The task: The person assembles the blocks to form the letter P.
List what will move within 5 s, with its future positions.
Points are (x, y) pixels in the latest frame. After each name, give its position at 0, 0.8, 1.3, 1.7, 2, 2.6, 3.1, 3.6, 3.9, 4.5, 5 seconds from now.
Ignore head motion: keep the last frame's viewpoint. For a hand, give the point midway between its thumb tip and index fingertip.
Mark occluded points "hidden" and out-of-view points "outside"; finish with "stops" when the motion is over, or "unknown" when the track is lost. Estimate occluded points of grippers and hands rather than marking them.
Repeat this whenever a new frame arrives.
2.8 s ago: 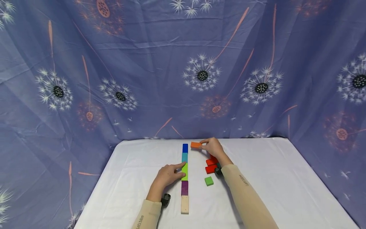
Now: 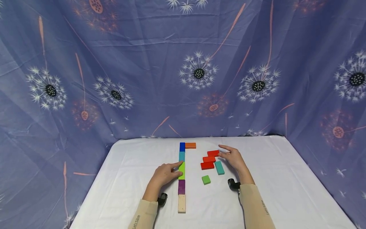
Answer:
red rectangular block: (213, 153) (213, 153) (213, 153) (212, 149) (211, 145) (205, 145) (202, 145) stops
right hand: (220, 151) (220, 155) (220, 155) (219, 150) (217, 146) (210, 145) (208, 146) (208, 147) (207, 147) (207, 147) (215, 146)

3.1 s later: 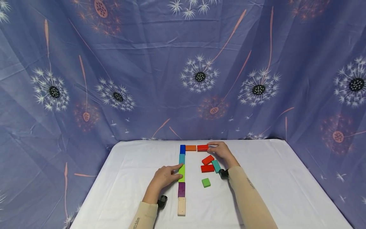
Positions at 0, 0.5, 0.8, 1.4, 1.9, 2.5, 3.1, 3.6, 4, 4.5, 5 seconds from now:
right hand: (209, 148) (208, 150) (208, 150) (207, 149) (215, 149) (212, 158) (210, 161) (209, 161) (209, 161) (210, 160) (213, 154)

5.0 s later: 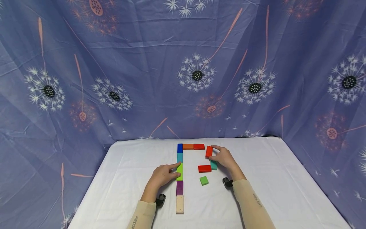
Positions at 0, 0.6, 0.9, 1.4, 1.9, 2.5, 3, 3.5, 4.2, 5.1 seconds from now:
green square block: (204, 181) (204, 181) (204, 181) (204, 181) (204, 181) (204, 181) (204, 181) (204, 181) (203, 180) (198, 163)
right hand: (210, 153) (210, 150) (210, 152) (209, 152) (211, 150) (212, 164) (209, 169) (206, 177) (206, 182) (200, 166)

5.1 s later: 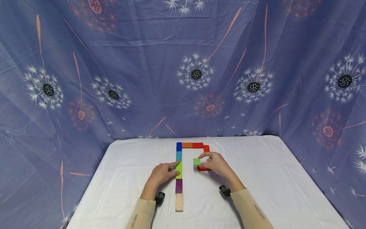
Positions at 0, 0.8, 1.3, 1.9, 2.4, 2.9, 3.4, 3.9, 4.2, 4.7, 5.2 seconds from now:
green square block: (197, 162) (187, 160) stops
red rectangular block: (203, 168) (203, 168) (203, 168) (203, 168) (203, 168) (203, 168) (204, 167) (200, 162) (198, 160) (195, 160) (194, 160)
right hand: (199, 164) (189, 162) (187, 163) (187, 161) (200, 162) (207, 167) (208, 169) (205, 164) (202, 162) (200, 162) (199, 163)

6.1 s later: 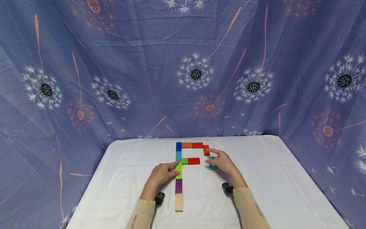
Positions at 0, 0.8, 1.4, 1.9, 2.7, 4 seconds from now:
right hand: (207, 156) (213, 165) (212, 165) (209, 163) stops

